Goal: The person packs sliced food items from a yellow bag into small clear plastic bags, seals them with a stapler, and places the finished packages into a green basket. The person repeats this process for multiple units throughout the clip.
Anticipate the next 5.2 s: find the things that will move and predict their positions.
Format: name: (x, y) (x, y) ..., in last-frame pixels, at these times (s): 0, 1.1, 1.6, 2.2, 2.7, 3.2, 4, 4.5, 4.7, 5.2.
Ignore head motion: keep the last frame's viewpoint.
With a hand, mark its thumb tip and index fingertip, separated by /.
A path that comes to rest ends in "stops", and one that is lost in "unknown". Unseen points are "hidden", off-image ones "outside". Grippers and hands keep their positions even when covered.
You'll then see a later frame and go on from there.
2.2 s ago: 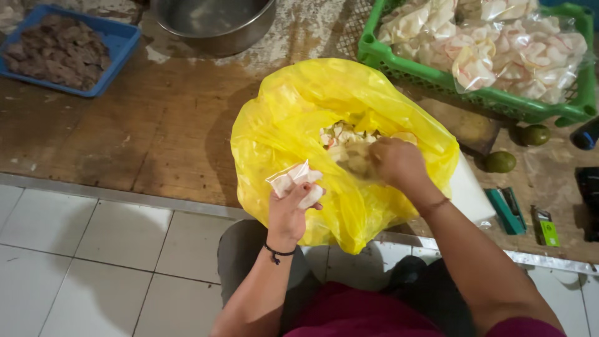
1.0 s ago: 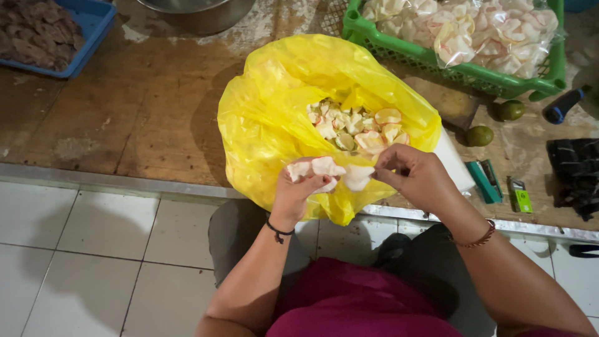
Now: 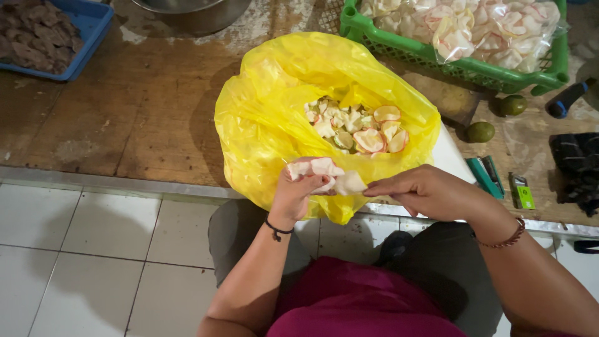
small clear plastic bag of crackers: (315, 174) (303, 168) (303, 165) (305, 162) (309, 163) (315, 167) (317, 170) (320, 168) (323, 168) (367, 142)
white cracker: (349, 183) (338, 175) (337, 170) (340, 165) (343, 165) (348, 169) hidden hidden hidden hidden
pink-edged cracker: hidden hidden (388, 113) (394, 142) (395, 143) (385, 153) (346, 168) (347, 166) (348, 164) hidden
left hand: (321, 177)/(325, 161) (308, 171)/(307, 159) (306, 166)/(308, 156) (311, 163)/(310, 153) (316, 167)/(315, 154) (323, 170)/(324, 155) (327, 177)/(327, 162) (326, 174)/(322, 153) (327, 179)/(321, 149) (304, 167)/(279, 139)
right hand: (392, 201)/(366, 191) (417, 118)/(406, 117) (401, 116)/(398, 112) (414, 152)/(412, 149) (415, 153)/(414, 151) (410, 156)/(407, 153) (371, 173)/(366, 171) (370, 167)/(367, 164) (374, 167)/(370, 162) (409, 156)/(408, 141)

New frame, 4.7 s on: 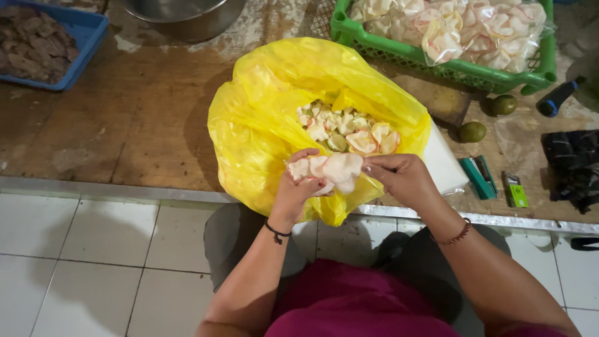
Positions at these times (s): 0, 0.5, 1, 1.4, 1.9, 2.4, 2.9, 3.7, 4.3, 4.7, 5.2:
small clear plastic bag of crackers: (318, 171) (359, 145) (348, 160) (338, 157) (248, 122) (245, 133) (252, 131) (264, 128) (246, 131) stops
pale oval cracker: hidden hidden hidden hidden hidden (356, 148) (362, 157) (337, 181) (369, 149) hidden hidden
left hand: (322, 183)/(316, 153) (298, 172)/(273, 144) (339, 153)/(360, 140) (340, 147)/(362, 145) (245, 120)/(254, 108) (242, 134)/(255, 119) (253, 132)/(261, 122) (272, 133)/(275, 113) (249, 135)/(258, 122) (244, 136)/(253, 119) (245, 138)/(253, 120)
right hand: (368, 169)/(364, 165) (401, 158)/(399, 143) (390, 201)/(358, 196) (386, 203)/(357, 194) (399, 138)/(394, 130) (367, 146)/(365, 141) (373, 144)/(370, 140) (353, 175)/(345, 176) (386, 143)/(380, 137) (330, 149)/(325, 133) (337, 151)/(342, 144)

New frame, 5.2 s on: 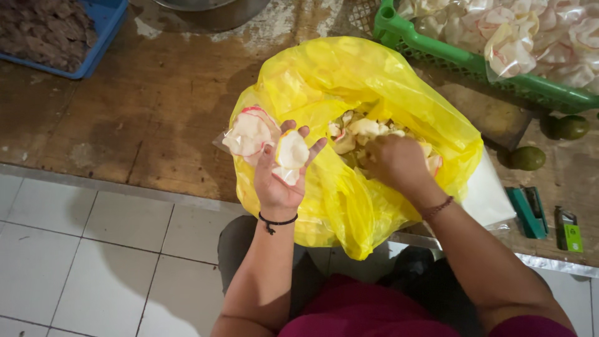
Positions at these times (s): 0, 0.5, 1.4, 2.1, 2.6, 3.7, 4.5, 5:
small clear plastic bag of crackers: (264, 140) (267, 139) (274, 134) (305, 141) (304, 142) (307, 144) stops
round white cracker: hidden (382, 151) (350, 181) (342, 169) (337, 161) (341, 162) (338, 157) (333, 152)
left hand: (266, 147)/(276, 126) (268, 145)/(280, 125) (275, 134)/(286, 119) (307, 142)/(331, 126) (305, 139)/(329, 125) (302, 150)/(330, 129) (310, 155)/(328, 130) (323, 154)/(327, 127)
right hand: (364, 158)/(371, 151) (396, 146)/(392, 146) (363, 197)/(358, 188) (353, 183)/(352, 175) (353, 181)/(352, 172) (358, 175)/(356, 176) (349, 175)/(349, 175) (347, 171)/(348, 171)

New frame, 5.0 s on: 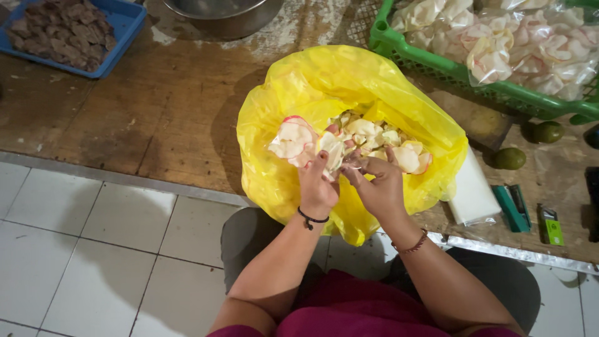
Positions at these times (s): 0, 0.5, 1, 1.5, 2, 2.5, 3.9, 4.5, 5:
small clear plastic bag of crackers: (308, 147) (261, 140) (264, 140) (276, 139) (292, 140) (298, 143) (263, 143) (269, 142) (282, 143)
round white cracker: (330, 152) (284, 143) (290, 144) (304, 143) hidden hidden hidden hidden hidden
white cracker: hidden hidden hidden (359, 163) (342, 166) (345, 167) hidden hidden hidden
white cracker: hidden hidden hidden hidden hidden hidden (391, 151) (352, 162) (340, 159)
left hand: (321, 152)/(325, 129) (262, 141)/(276, 122) (269, 142)/(277, 122) (289, 142)/(286, 119) (300, 144)/(312, 122) (298, 149)/(310, 122) (274, 143)/(271, 127) (285, 142)/(272, 120) (294, 145)/(290, 122)
right hand: (343, 170)/(345, 170) (426, 138)/(425, 128) (385, 161)/(387, 156) (380, 165)/(378, 163) (362, 166)/(362, 161) (366, 165)/(370, 166) (400, 152)/(399, 142) (371, 169)/(375, 162) (356, 164)/(360, 159)

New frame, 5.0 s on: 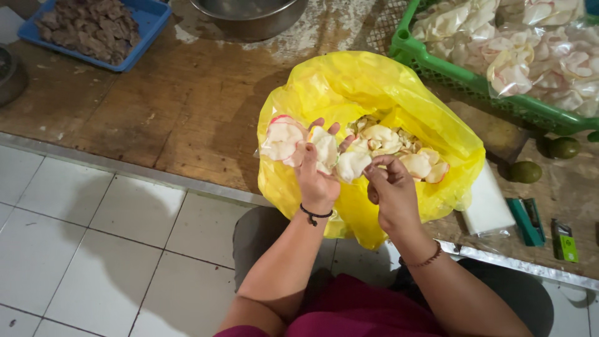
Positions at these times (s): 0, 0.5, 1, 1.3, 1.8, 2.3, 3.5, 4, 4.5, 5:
small clear plastic bag of crackers: (298, 144) (305, 146) (294, 143) (292, 143) (308, 140) (313, 142) (318, 144) (314, 142) (323, 147) (312, 147)
white cracker: (353, 164) (355, 158) (379, 147) (392, 157) (373, 199) (366, 191) hidden hidden hidden hidden
curled white cracker: hidden hidden hidden hidden hidden hidden (380, 174) (397, 171) (369, 168) (353, 157)
left hand: (310, 147)/(306, 124) (312, 148)/(314, 126) (305, 143)/(299, 124) (298, 144)/(298, 123) (310, 138)/(330, 125) (317, 143)/(328, 126) (321, 142)/(342, 129) (317, 142)/(332, 125) (330, 151)/(334, 129) (320, 148)/(329, 131)
right hand: (369, 169)/(373, 164) (367, 170)/(373, 168) (390, 165)/(396, 160) (406, 170)/(412, 161) (384, 194)/(357, 165) (376, 188)/(362, 159) (390, 182)/(379, 175) (415, 184)/(423, 176) (381, 182)/(384, 178) (372, 200)/(368, 166)

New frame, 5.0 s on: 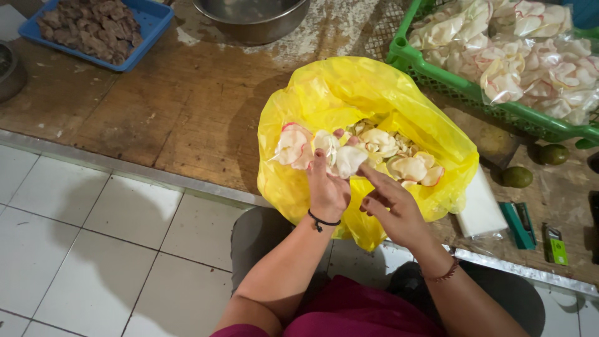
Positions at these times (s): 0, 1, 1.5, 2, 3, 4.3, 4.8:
small clear plastic bag of crackers: (310, 150) (311, 148) (307, 148) (312, 149) (313, 151) (385, 211) (365, 236)
curled white cracker: (350, 160) (362, 170) (349, 173) (348, 167) (352, 156) hidden hidden
left hand: (318, 150)/(327, 134) (327, 152)/(332, 135) (322, 153)/(334, 136) (329, 154)/(338, 137) (361, 171)/(358, 148) (393, 220)/(409, 178) (379, 220)/(390, 193)
right hand: (369, 203)/(364, 169) (375, 178)/(369, 172) (355, 196)/(361, 183) (355, 194)/(356, 183) (365, 182)/(366, 175) (428, 214)/(430, 205) (407, 234)/(400, 221)

